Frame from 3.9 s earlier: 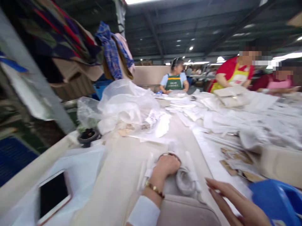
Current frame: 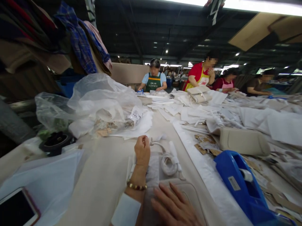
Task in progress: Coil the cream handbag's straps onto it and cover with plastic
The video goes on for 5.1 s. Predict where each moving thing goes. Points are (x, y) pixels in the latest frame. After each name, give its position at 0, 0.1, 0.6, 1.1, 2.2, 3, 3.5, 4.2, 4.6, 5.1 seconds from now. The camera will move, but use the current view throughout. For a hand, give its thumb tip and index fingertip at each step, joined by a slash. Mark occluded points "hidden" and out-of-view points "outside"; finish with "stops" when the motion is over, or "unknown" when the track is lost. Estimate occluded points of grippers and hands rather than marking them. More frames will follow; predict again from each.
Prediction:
translucent plastic wrapping strip: (153, 169) (153, 171) (154, 183) (158, 202) outside outside (160, 206) (161, 201) (159, 192) (161, 198)
left hand: (145, 138)/(146, 138) (146, 138)/(147, 138) (151, 145)/(154, 143) (151, 213)/(161, 199) outside/(161, 197) outside/(164, 199) outside outside (161, 223)/(165, 207) (163, 225)/(168, 208)
right hand: outside/(151, 214) (157, 220)/(150, 205) outside/(155, 216) outside outside unknown

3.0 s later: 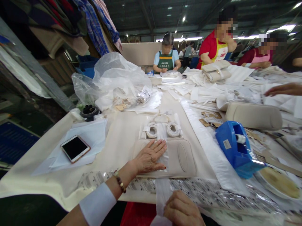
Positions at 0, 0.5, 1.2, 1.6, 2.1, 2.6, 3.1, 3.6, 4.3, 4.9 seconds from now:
translucent plastic wrapping strip: (163, 179) (163, 150) (164, 148) (163, 144) stops
piece of clear tape: hidden hidden hidden hidden (257, 148) (263, 151) (260, 188) (189, 161) (164, 133) (163, 136)
left hand: (165, 168)/(166, 147) (161, 166)/(165, 162) (161, 164)/(162, 169) (163, 157)/(167, 151) (164, 156)/(168, 151) (164, 159)/(168, 151) (165, 159)/(168, 150) (164, 158)/(166, 150) (165, 160)/(166, 151) (162, 159)/(165, 151)
right hand: (171, 220)/(163, 219) (166, 143)/(169, 151) (165, 143)/(166, 149) (167, 142)/(166, 146) (264, 147)/(263, 152) (271, 155)/(264, 160) (262, 183)/(260, 192) (198, 165)/(199, 172) (165, 129)/(162, 124) (171, 169)/(160, 160)

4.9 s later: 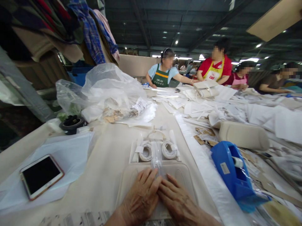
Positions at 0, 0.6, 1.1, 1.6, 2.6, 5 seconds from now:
piece of clear tape: hidden (259, 174) (279, 215) (217, 203) (150, 169) hidden
right hand: (166, 205)/(152, 192) (250, 173)/(249, 181) (270, 213)/(260, 217) (209, 197)/(210, 209) (158, 166)/(151, 165) (298, 139)/(275, 132)

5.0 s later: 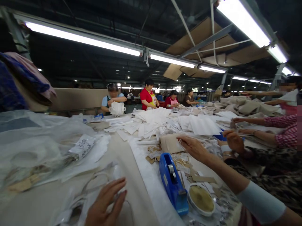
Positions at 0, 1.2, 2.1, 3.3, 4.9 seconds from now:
left hand: (132, 192)/(134, 184) outside outside outside unknown
right hand: (181, 141)/(175, 139) (139, 203)/(132, 192) outside outside unknown

